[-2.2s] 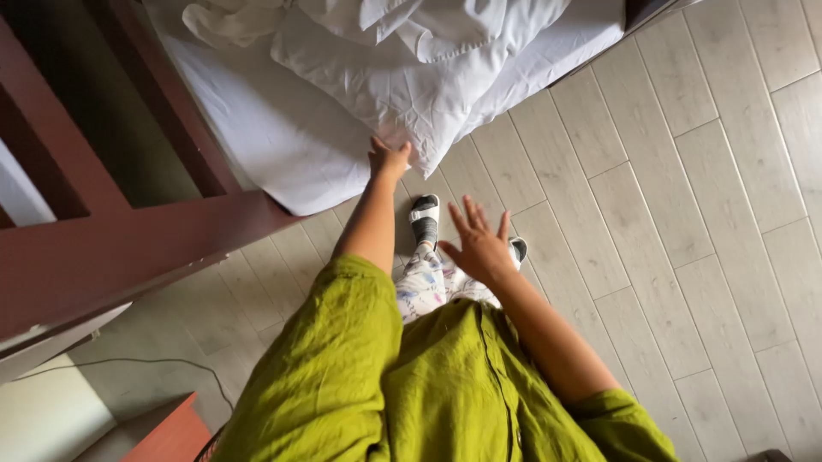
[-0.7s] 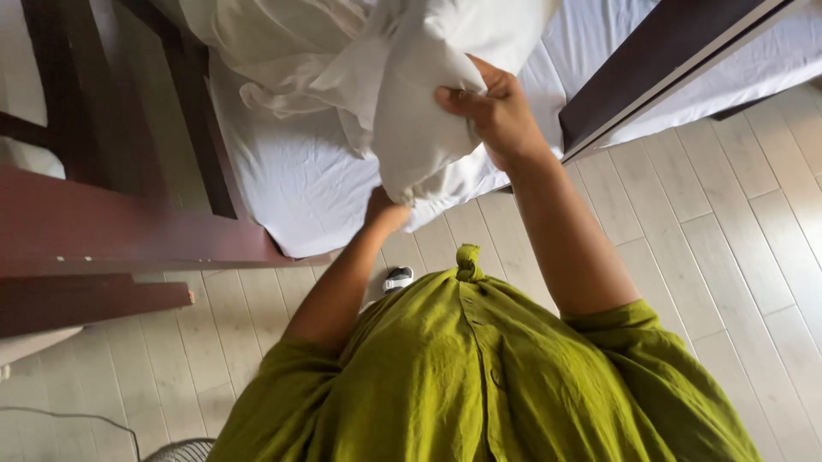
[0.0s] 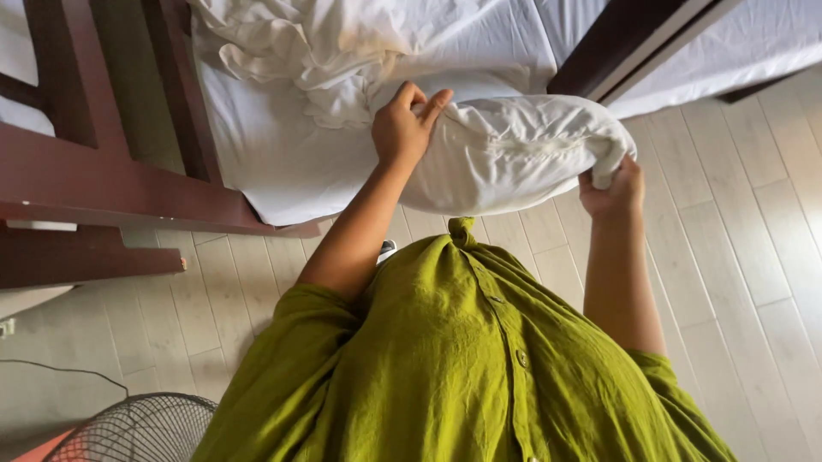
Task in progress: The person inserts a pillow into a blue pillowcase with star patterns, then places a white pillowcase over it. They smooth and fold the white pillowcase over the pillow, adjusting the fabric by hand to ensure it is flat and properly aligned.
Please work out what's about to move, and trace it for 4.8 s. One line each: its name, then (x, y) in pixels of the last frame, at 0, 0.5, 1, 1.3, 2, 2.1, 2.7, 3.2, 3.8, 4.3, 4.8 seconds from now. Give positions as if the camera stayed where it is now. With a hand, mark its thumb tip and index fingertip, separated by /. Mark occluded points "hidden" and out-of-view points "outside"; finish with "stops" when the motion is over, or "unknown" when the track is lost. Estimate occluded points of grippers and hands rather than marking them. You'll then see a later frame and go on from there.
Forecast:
white zippered pillowcase: (507, 154) (558, 156) (530, 168) (534, 181) (528, 194) (528, 193) (478, 175) (489, 165) (492, 164) (488, 159) (486, 157)
navy blue star-patterned pillow: hidden hidden hidden hidden hidden hidden hidden (488, 144) (498, 144) (523, 148) (533, 148)
left hand: (451, 96)/(421, 111) (499, 170)/(464, 140) (438, 149)/(437, 132) (440, 145)/(452, 116) (453, 160)/(460, 135) (453, 161)/(456, 138) (406, 104)/(409, 99) (381, 69)/(386, 65) (373, 68)/(379, 63) (367, 64)/(374, 64) (356, 60)/(362, 65)
right hand: (621, 147)/(607, 135) (492, 158)/(505, 136) (474, 171)/(487, 153) (466, 175)/(498, 148) (477, 153)/(466, 160) (475, 151)/(463, 159) (483, 154)/(485, 164) (553, 169)/(552, 176) (612, 173)/(607, 181) (665, 185)/(656, 190) (729, 198)/(707, 209)

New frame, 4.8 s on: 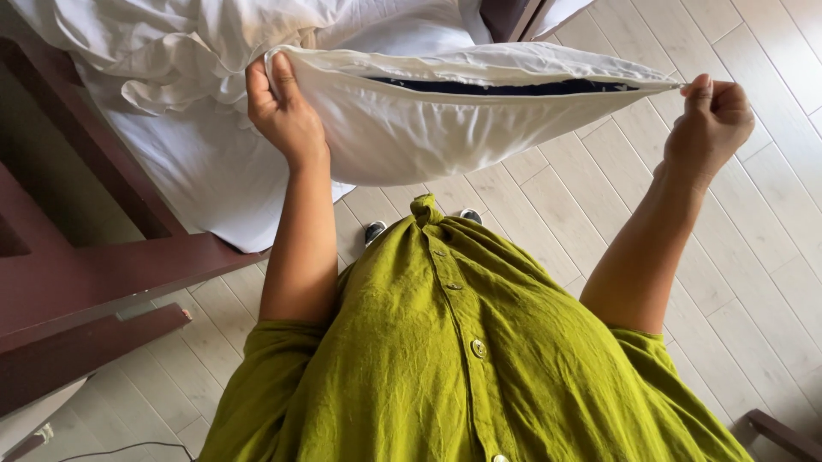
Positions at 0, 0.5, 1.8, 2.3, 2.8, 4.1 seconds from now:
white zippered pillowcase: (450, 113) (429, 131) (408, 100) (415, 85) (445, 100) (336, 74)
navy blue star-patterned pillow: (495, 87) (437, 97) (470, 146) (440, 156) (440, 186) (488, 113)
left hand: (278, 56)/(285, 59) (286, 64)/(289, 52) (360, 162)/(356, 132) (357, 174)/(347, 136) (442, 153)/(453, 121) (411, 164)/(406, 160)
right hand: (705, 71)/(686, 89) (471, 105)/(461, 96) (437, 171)/(447, 125) (445, 156)/(468, 125) (432, 206)/(425, 172) (398, 116)/(406, 59)

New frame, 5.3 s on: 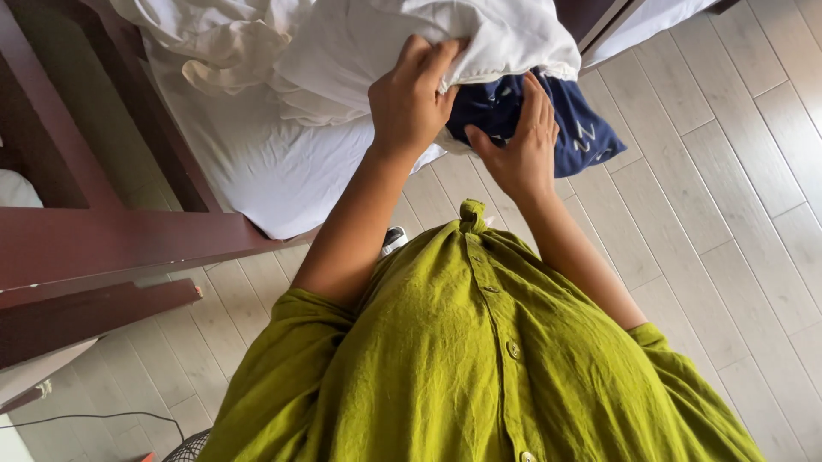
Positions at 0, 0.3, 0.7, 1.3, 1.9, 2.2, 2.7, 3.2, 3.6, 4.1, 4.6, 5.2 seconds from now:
white zippered pillowcase: (430, 38) (427, 43) (432, 43) (429, 64) (377, 67) (369, 48) (400, 78) (376, 90) (446, 45) (443, 84) (458, 81) (403, 66)
navy blue star-patterned pillow: (539, 124) (544, 129) (504, 129) (511, 151) (521, 116) (478, 120) (489, 175) (476, 151) (526, 118) (505, 175) (492, 178) (509, 162)
left hand: (458, 83)/(461, 44) (461, 88)/(467, 74) (380, 44)/(368, 37) (472, 95)/(461, 80) (446, 97)/(422, 67) (360, 108)/(357, 70) (488, 104)/(481, 65) (460, 29)/(455, 55) (433, 97)/(445, 94) (490, 170)/(487, 129) (482, 115)/(487, 99) (439, 69)/(440, 77)
right hand: (473, 132)/(527, 76) (472, 120)/(502, 74) (504, 142)/(496, 120) (477, 172)/(475, 154) (518, 112)/(551, 79) (539, 98)/(554, 84) (481, 198)/(488, 179) (542, 152)/(542, 144) (587, 39)/outside (510, 172)/(523, 160) (514, 226)/(516, 214) (521, 220)/(520, 200)

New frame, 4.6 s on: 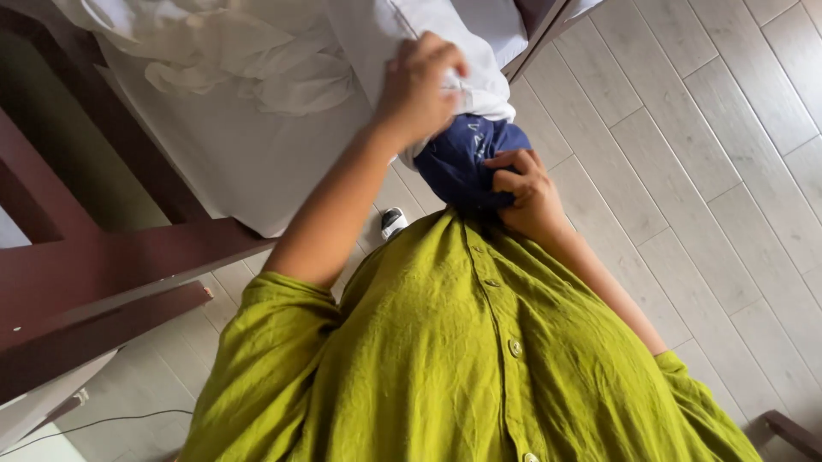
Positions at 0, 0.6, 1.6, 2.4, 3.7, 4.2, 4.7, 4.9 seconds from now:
white zippered pillowcase: (424, 58) (369, 45) (449, 77) (419, 61) (410, 65) (451, 65) (410, 57) (391, 57)
navy blue star-patterned pillow: (473, 160) (491, 138) (524, 173) (534, 168) (504, 185) (560, 168) stops
left hand: (455, 93)/(457, 74) (408, 43)/(411, 51) (398, 132)/(389, 114) (512, 120)/(523, 63) (354, 104)/(371, 95) (511, 122)/(485, 77) (479, 87)/(481, 55) (497, 87)/(490, 46)
right hand: (500, 208)/(500, 196) (510, 198)/(506, 177) (511, 150)/(513, 146) (483, 200)/(517, 200) (577, 113)/(558, 122) (517, 126)/(522, 96) (481, 182)/(458, 135) (472, 194)/(447, 163)

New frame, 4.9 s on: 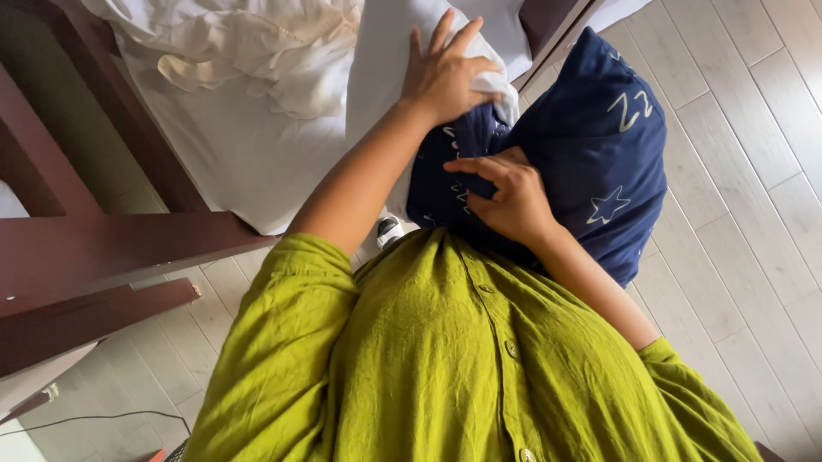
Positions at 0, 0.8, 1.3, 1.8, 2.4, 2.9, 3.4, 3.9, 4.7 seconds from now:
white zippered pillowcase: (405, 64) (431, 52) (447, 56) (442, 53) (382, 76) (410, 9) (398, 34) (412, 53) (370, 38)
navy blue star-patterned pillow: (552, 173) (510, 169) (494, 179) (537, 176) (559, 161) (585, 99) (471, 154) (499, 175) (489, 141)
left hand: (501, 99)/(497, 61) (416, 56)/(451, 63) (370, 79)/(384, 78) (449, 75)/(446, 64) (488, 64)/(476, 43) outside (353, 19)/(363, 15) (426, 81)/(396, 32) (319, 33)/(335, 36)
right hand: (474, 195)/(452, 164) (580, 112)/(573, 113) (528, 138)/(528, 133) (515, 148)/(522, 144) (470, 173)/(488, 169) (489, 119)/(529, 69) (483, 165)/(498, 122) (473, 173)/(489, 144) (511, 174)/(528, 155)

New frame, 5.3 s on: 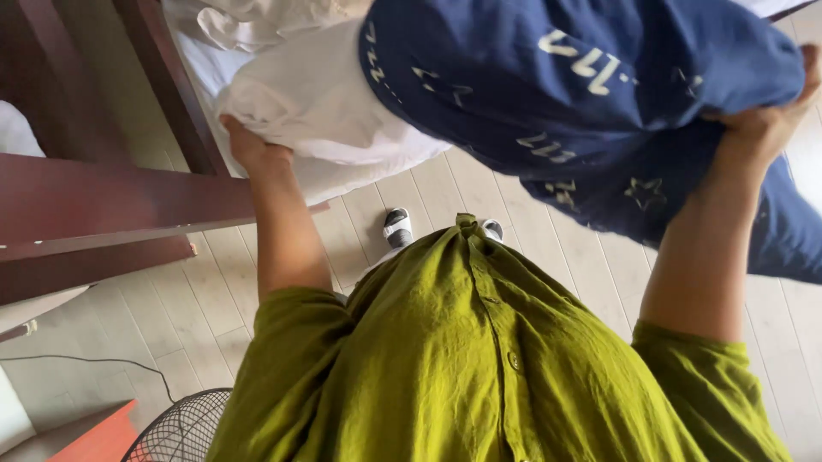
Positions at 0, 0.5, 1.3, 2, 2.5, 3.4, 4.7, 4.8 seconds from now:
white zippered pillowcase: (321, 103) (310, 101) (215, 118) (372, 101) (393, 83) (397, 40) (524, 131) (525, 136)
navy blue star-patterned pillow: (591, 109) (531, 105) (435, 98) (454, 94) (463, 67) (456, 53) stops
left hand: (225, 114)/(247, 95) (255, 113)/(281, 88) (124, 78)/(138, 71) (322, 139)/(302, 157) (325, 119)/(314, 89) (457, 93)/(445, 90) (508, 88)/(498, 108) (525, 101)/(509, 110)

